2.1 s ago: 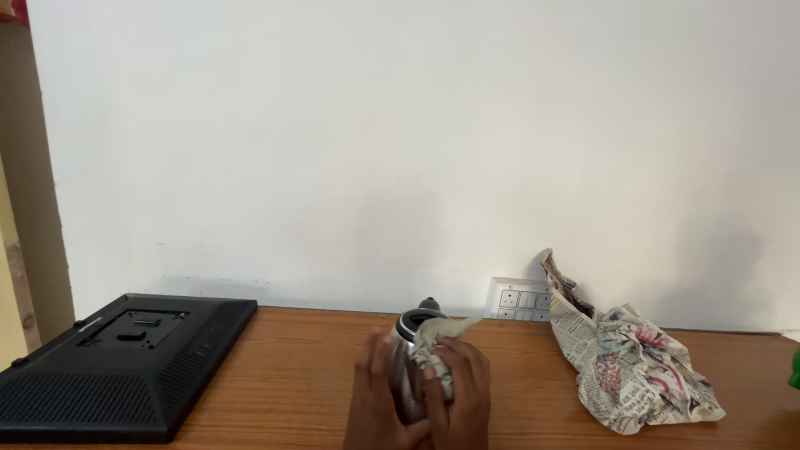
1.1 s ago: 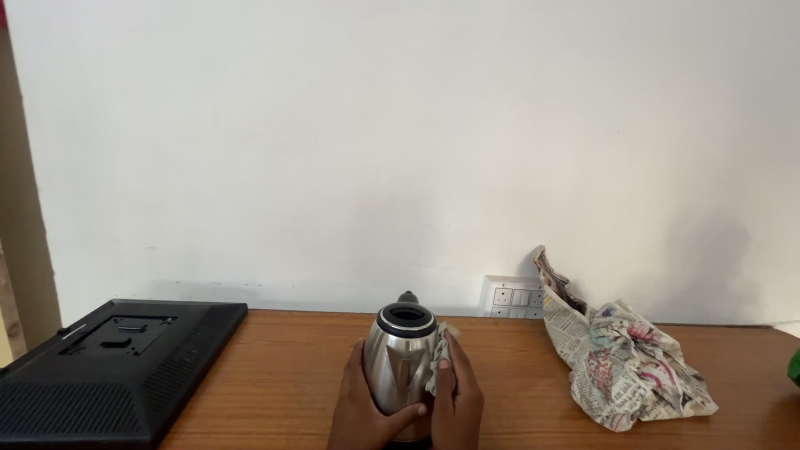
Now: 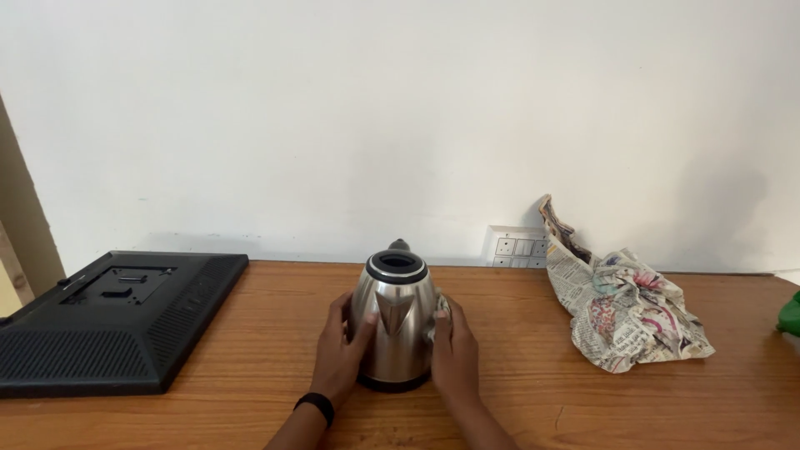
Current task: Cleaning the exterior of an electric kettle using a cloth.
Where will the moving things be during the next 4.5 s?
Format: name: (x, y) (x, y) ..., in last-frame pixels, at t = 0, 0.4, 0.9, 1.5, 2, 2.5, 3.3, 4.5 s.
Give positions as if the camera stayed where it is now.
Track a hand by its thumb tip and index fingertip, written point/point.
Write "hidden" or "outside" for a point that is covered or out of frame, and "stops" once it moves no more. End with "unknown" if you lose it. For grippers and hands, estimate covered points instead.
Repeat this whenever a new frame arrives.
stainless steel electric kettle with black handle: (395, 320) (386, 327) (379, 323) (390, 315) (379, 324) (397, 320) (378, 329) (407, 337)
small crumpled grey wiping wad: (441, 315) (428, 311) (415, 309) (442, 334) (431, 319) (426, 301) (429, 307) (456, 327)
left hand: (367, 311)/(353, 294) (336, 300)/(354, 293) (336, 302)/(348, 296) (341, 304)/(335, 302) (291, 306)/(310, 309) (367, 328)/(360, 302) (341, 312)/(334, 298) (380, 323)/(362, 312)
right hand: (441, 312)/(438, 297) (398, 327)/(429, 284) (373, 342)/(421, 281) (438, 309)/(427, 312) (421, 311)/(438, 291) (427, 317)/(435, 283) (416, 332)/(419, 293) (471, 315)/(448, 306)

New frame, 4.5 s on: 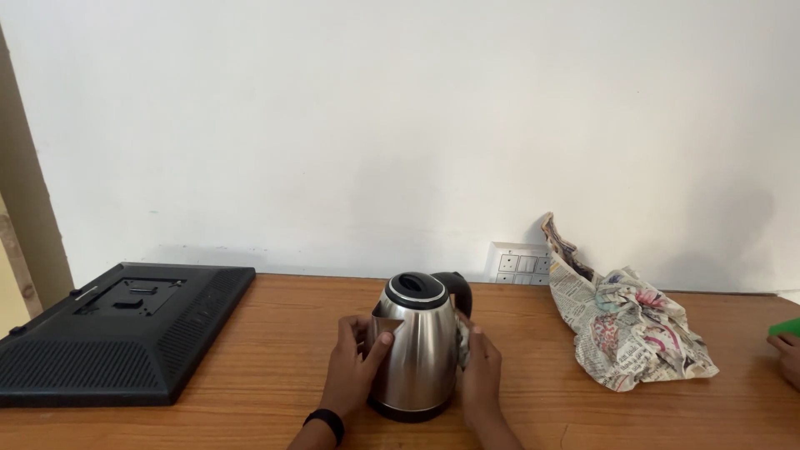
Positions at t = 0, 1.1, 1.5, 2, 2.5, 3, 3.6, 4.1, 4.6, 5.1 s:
stainless steel electric kettle with black handle: (414, 346) (394, 330) (406, 334) (419, 346) (429, 346) (412, 331) (403, 337) (392, 340) (397, 355) (409, 352)
small crumpled grey wiping wad: (462, 337) (414, 314) (457, 330) (475, 327) (490, 324) (442, 304) (449, 318) (439, 315) (483, 322) (436, 314)
left hand: (387, 332)/(369, 321) (373, 320)/(354, 305) (362, 322)/(364, 321) (347, 313)/(339, 320) (321, 319)/(350, 332) (409, 347)/(371, 298) (388, 331)/(361, 303) (338, 313)/(330, 312) (333, 316)/(351, 331) (385, 335)/(376, 309)
right hand: (478, 326)/(455, 316) (414, 334)/(426, 297) (459, 329)/(452, 324) (468, 323)/(464, 312) (485, 320)/(478, 318) (443, 322)/(440, 301) (449, 326)/(446, 314) (426, 347)/(427, 304) (469, 321)/(473, 296) (451, 320)/(439, 299)

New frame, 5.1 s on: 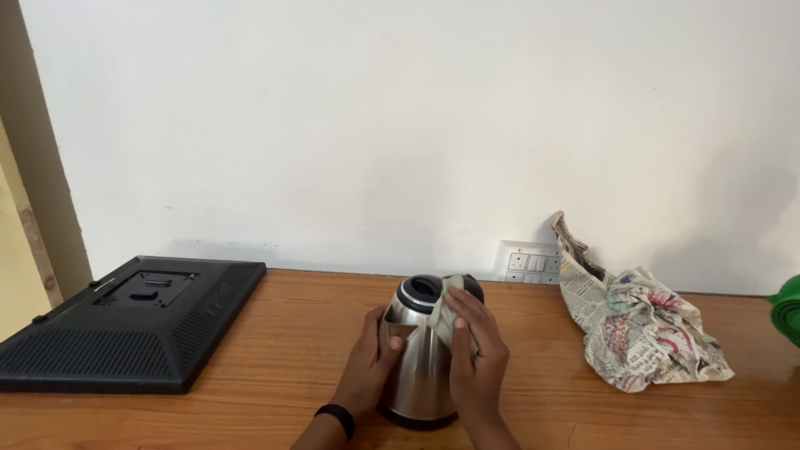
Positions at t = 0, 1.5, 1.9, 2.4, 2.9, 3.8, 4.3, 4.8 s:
stainless steel electric kettle with black handle: (420, 350) (415, 338) (419, 341) (417, 340) (421, 340) (416, 335) (412, 329) (409, 333)
small crumpled grey wiping wad: (448, 312) (442, 326) (447, 326) (468, 327) (475, 322) (450, 311) (468, 316) (460, 332)
left hand: (397, 332)/(388, 306) (403, 328)/(376, 295) (392, 320)/(381, 304) (357, 310)/(380, 326) (414, 335)/(378, 301) (415, 331)/(376, 303) (330, 299)/(330, 293) (382, 328)/(363, 303)
right hand: (463, 318)/(451, 298) (421, 333)/(450, 298) (420, 330)/(445, 303) (451, 320)/(461, 305) (467, 317)/(470, 302) (449, 321)/(462, 288) (460, 320)/(477, 298) (475, 318)/(460, 303)

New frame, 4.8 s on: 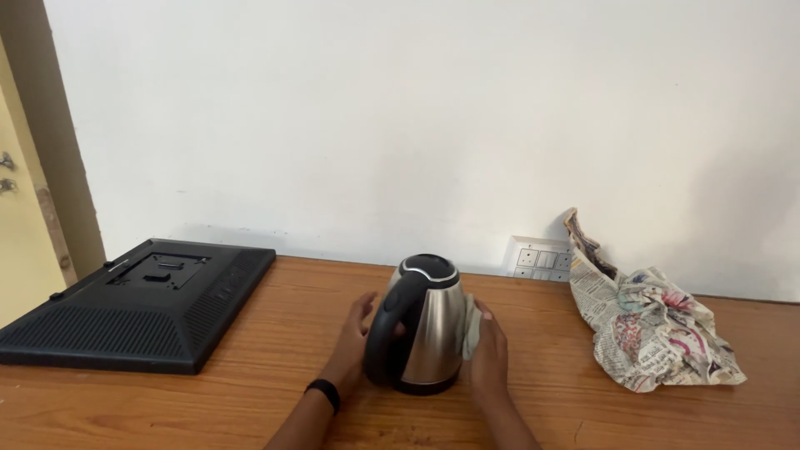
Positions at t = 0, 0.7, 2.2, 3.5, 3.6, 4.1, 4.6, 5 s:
stainless steel electric kettle with black handle: (420, 324) (416, 324) (417, 319) (430, 344) (423, 355) (424, 350) (420, 350) (415, 344)
small crumpled grey wiping wad: (471, 325) (460, 321) (504, 314) (495, 323) (482, 320) (474, 325) (468, 329) (463, 331)
left hand: (393, 319)/(374, 293) (399, 317)/(371, 284) (375, 301)/(373, 300) (381, 303)/(391, 309) (380, 302)/(389, 312) (372, 306)/(397, 310) (368, 313)/(383, 320) (366, 315)/(389, 321)
right hand: (486, 311)/(471, 296) (467, 318)/(468, 298) (472, 314)/(494, 288) (485, 308)/(478, 295) (473, 310)/(467, 293) (478, 317)/(456, 321) (475, 322)/(459, 316) (476, 325)/(459, 311)

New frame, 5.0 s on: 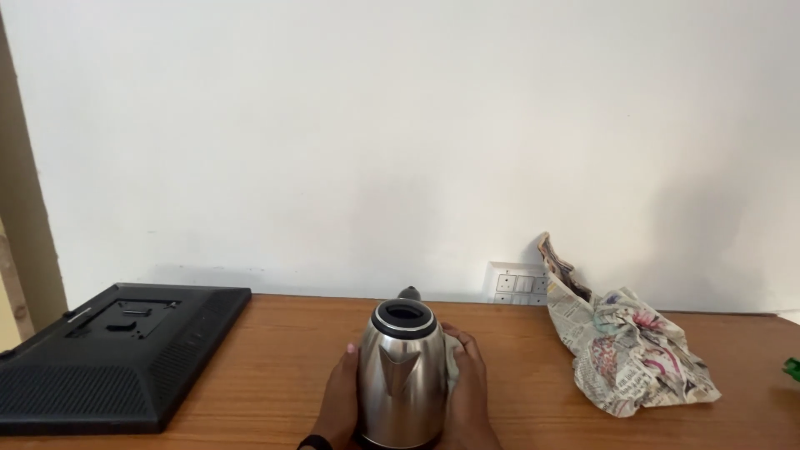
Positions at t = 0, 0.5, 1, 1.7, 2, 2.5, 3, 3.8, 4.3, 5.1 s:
stainless steel electric kettle with black handle: (402, 373) (402, 370) (415, 370) (412, 372) (421, 373) (420, 381) (408, 372) (397, 357) stops
small crumpled grey wiping wad: (451, 356) (436, 349) (465, 350) (465, 345) (472, 345) (475, 343) (447, 347) (439, 378) (442, 388) (426, 419)
left hand: (351, 345)/(375, 349) (355, 344)/(376, 357) (355, 344)/(369, 367) (346, 341)/(357, 363) (312, 333)/(334, 358) (373, 367)/(373, 342) (415, 371)/(386, 328) (396, 357)/(351, 324) (397, 357)/(353, 324) (404, 350)/(355, 322)
right hand: (464, 349)/(446, 335) (414, 356)/(441, 317) (446, 351)/(459, 319) (470, 341)/(455, 326) (489, 334)/(469, 329) (484, 344)/(477, 326) (453, 347)/(445, 315) (449, 375)/(441, 348) (438, 381)/(441, 373) (418, 417)/(439, 366)

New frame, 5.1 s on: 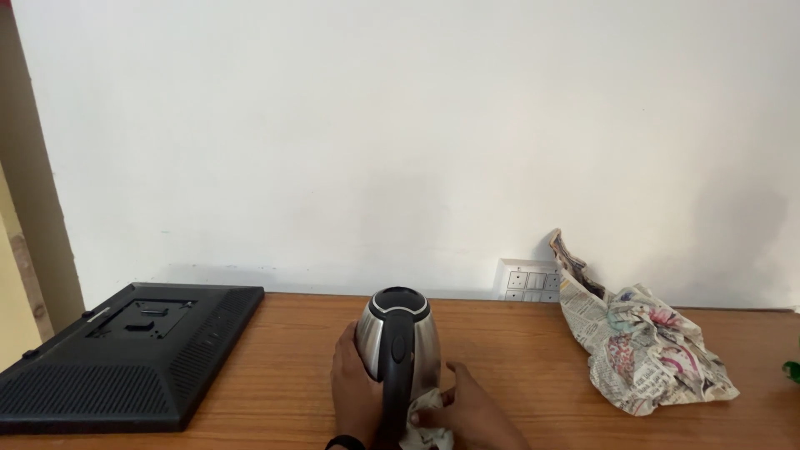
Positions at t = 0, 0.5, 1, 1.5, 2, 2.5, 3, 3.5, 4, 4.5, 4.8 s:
stainless steel electric kettle with black handle: (398, 356) (392, 358) (397, 356) (402, 360) (402, 358) (385, 353) (377, 350) (387, 354) (414, 359) stops
small crumpled grey wiping wad: (426, 420) (437, 392) (436, 346) (439, 339) (442, 372) (423, 384) (415, 390) (436, 386) (468, 358) (451, 366) (476, 355)
left hand: (403, 350)/(353, 321) (399, 355)/(348, 324) (402, 361)/(350, 323) (420, 375)/(360, 319) (404, 374)/(360, 322) (396, 368)/(342, 317) (392, 367)/(333, 314) (396, 368)/(342, 317) (426, 380)/(367, 325) (398, 355)/(361, 326) (373, 347)/(356, 331)
right hand: (417, 419)/(439, 365) (435, 390)/(457, 356) (433, 356)/(430, 327) (449, 365)/(431, 328) (428, 380)/(428, 367) (413, 398)/(413, 389) (417, 410)/(406, 400) (438, 389)/(433, 378) (470, 356)/(463, 341) (417, 371)/(436, 329) (461, 354)/(457, 326)

